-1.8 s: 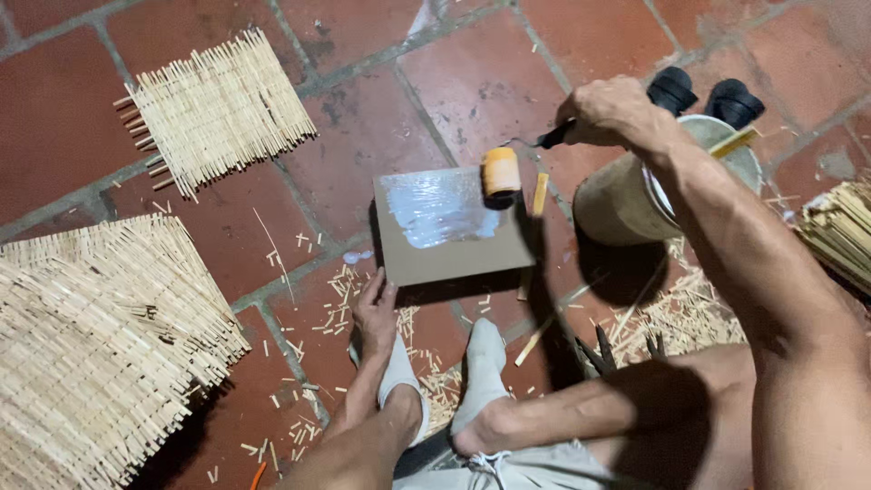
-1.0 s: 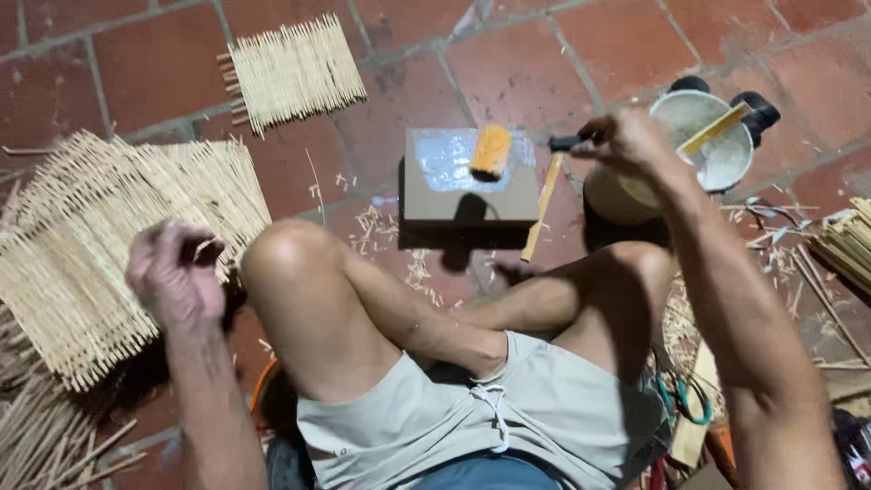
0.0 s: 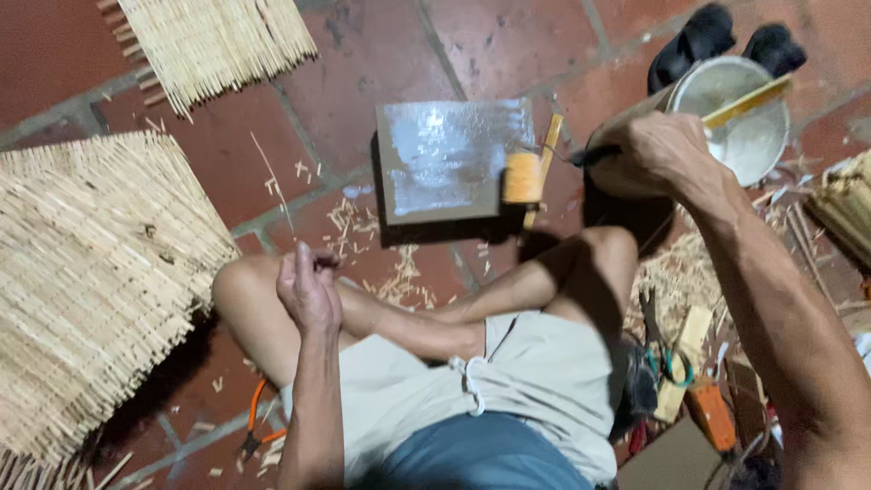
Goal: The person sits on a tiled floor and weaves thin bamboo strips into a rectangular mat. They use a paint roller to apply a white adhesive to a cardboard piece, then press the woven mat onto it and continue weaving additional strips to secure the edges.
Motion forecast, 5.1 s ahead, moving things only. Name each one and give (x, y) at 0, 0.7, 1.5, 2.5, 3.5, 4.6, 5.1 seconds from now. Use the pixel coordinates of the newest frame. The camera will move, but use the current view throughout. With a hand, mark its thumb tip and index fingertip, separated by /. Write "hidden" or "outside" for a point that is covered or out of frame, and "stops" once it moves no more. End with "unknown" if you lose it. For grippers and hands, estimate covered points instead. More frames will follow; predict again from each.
orange paint roller with black handle: (523, 177) (541, 185) (398, 145) (404, 230) (505, 107) (466, 157) (529, 174)
left hand: (299, 245)/(311, 253) (319, 232)/(328, 244) (313, 235)/(326, 247) (320, 233)/(331, 243) (332, 228)/(337, 235) (340, 230)/(340, 238) (341, 230)/(341, 237)
right hand: (607, 160)/(604, 144) (616, 179)/(614, 158) (438, 225)/(448, 222) (452, 310)/(454, 279) (583, 74)/(568, 60) (535, 199)/(539, 186) (600, 181)/(602, 165)

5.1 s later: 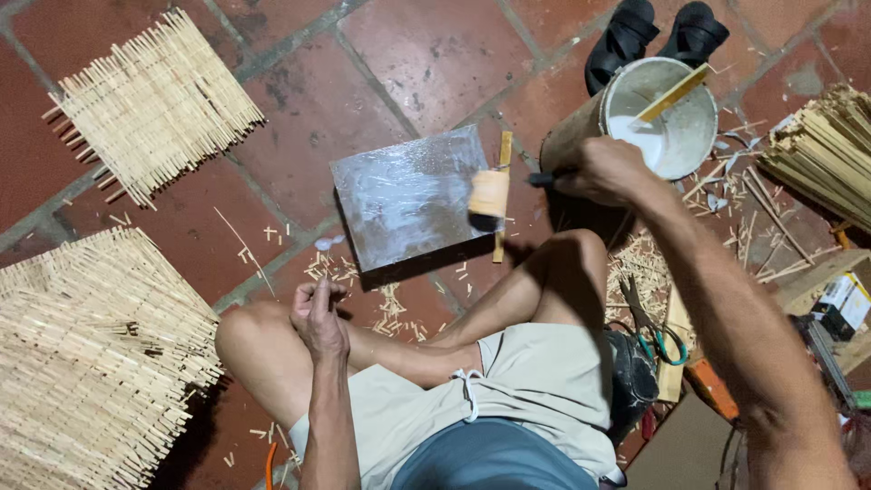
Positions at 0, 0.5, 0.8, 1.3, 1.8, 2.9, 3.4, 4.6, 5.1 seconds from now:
orange paint roller with black handle: (490, 193) (387, 268) (503, 220) (350, 207) (495, 162) (371, 208) (501, 187) (707, 111) hidden
left hand: (322, 282)/(324, 288) (318, 284)/(321, 289) (321, 281)/(327, 282) (321, 278)/(326, 277) (327, 277)/(332, 274) (327, 278)/(329, 278) (329, 278)/(331, 277) (279, 320)/(276, 326) outside
right hand: (557, 188)/(556, 172) (458, 233)/(437, 223) (578, 210)/(568, 191) (417, 176)/(413, 163) (562, 130)/(557, 112) (437, 167)/(432, 157) (580, 165)/(575, 147) (704, 225)/(720, 208) unknown

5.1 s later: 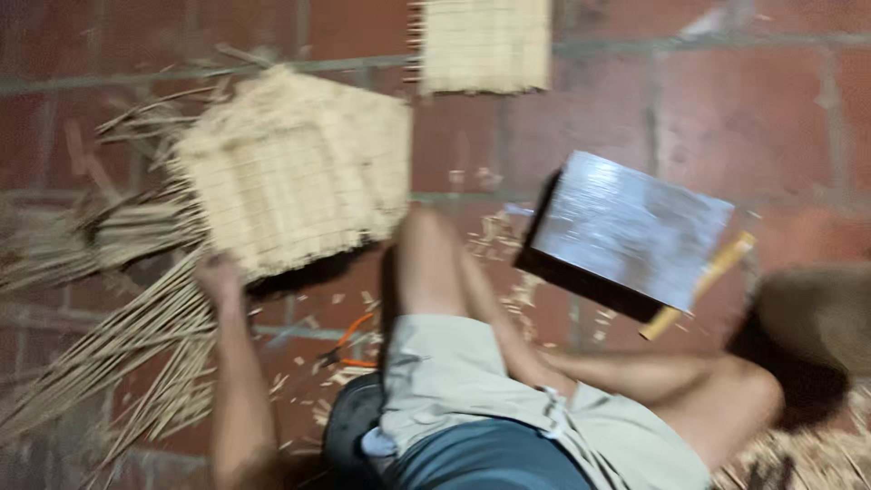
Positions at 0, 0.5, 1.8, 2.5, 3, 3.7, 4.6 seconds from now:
woven bamboo mat: (269, 200) (275, 198) (272, 149) (563, 257) (558, 305) (589, 249) (613, 250)
left hand: (226, 245)/(227, 244) (242, 244)/(215, 242) (209, 216)/(202, 212) (458, 219)/(472, 205) (496, 266)/(498, 249) (530, 219)/(526, 206) (546, 215)/(538, 196)

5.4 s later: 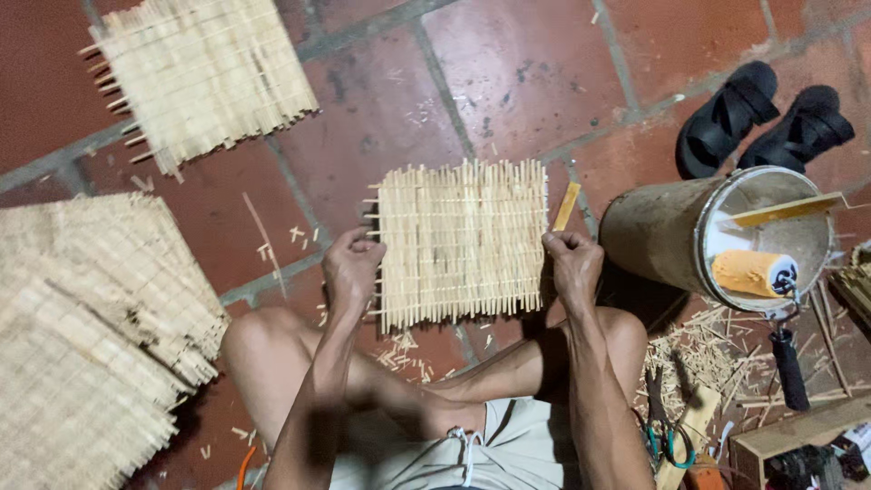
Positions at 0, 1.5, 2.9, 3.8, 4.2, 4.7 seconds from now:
left hand: (381, 247)/(366, 230) (397, 245)/(384, 227) (382, 248)/(369, 231) (371, 255)/(356, 230) (362, 256)/(357, 233) (362, 259)/(360, 235)
right hand: (549, 236)/(550, 236) (558, 231)/(559, 232) (549, 237)/(554, 246) (540, 243)/(543, 246) (535, 249)/(541, 256) (535, 251)/(542, 262)

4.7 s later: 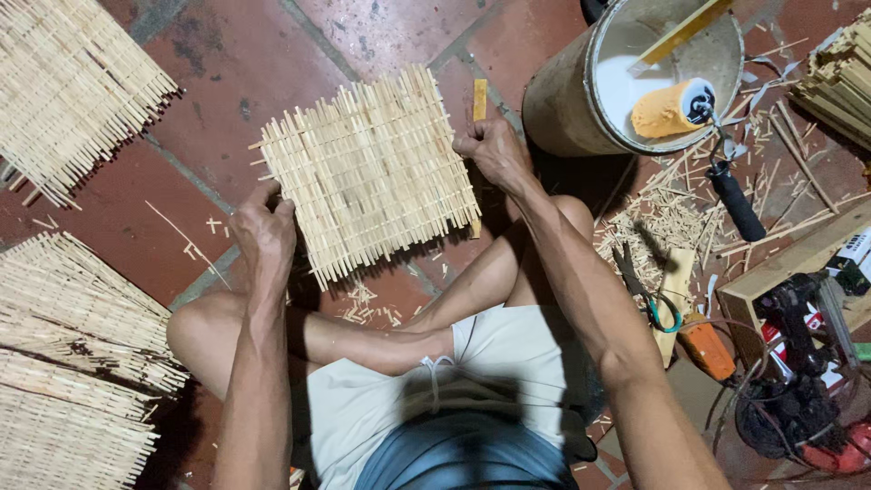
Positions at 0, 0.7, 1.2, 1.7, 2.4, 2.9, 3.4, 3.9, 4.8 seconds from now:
left hand: (285, 207)/(274, 183) (285, 195)/(291, 181) (410, 180)/(377, 136) (409, 183)/(392, 142) (439, 195)/(433, 154) (440, 188)/(433, 146) (439, 191)/(432, 149) (440, 190)/(433, 148) (434, 194)/(418, 178)
right hand: (457, 144)/(470, 154) (458, 136)/(469, 140) (459, 134)/(467, 130) (413, 160)/(415, 153) (424, 91)/(417, 90) (417, 78)/(430, 78) (410, 82)/(414, 80) (415, 70)/(433, 72) (400, 72)/(404, 73)

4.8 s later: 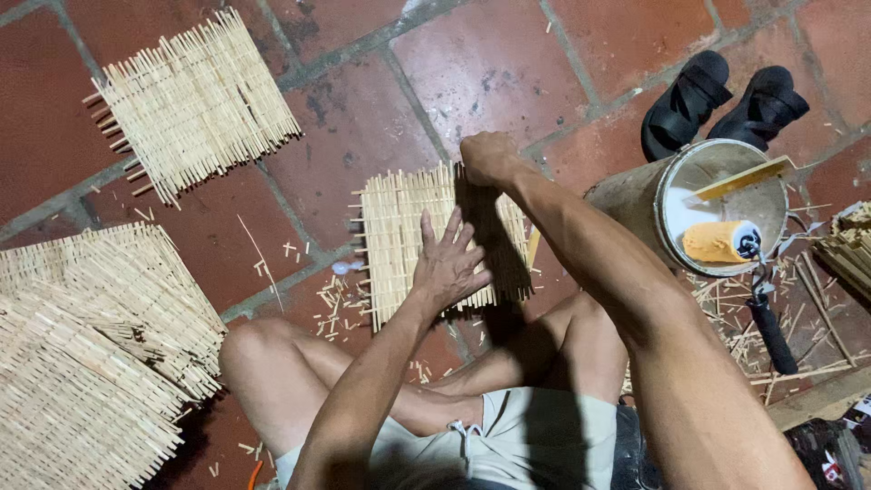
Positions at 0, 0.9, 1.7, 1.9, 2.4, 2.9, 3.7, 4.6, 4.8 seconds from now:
left hand: (489, 276)/(475, 258) (497, 274)/(499, 235) (488, 269)/(497, 241) stops
right hand: (482, 168)/(484, 169) (495, 178)/(494, 178) (502, 184)/(500, 173) (510, 268)/(512, 260) (502, 299)/(506, 299) (505, 302)/(511, 304) (493, 300)/(501, 296) (497, 293)/(510, 284) (503, 285)/(524, 287)

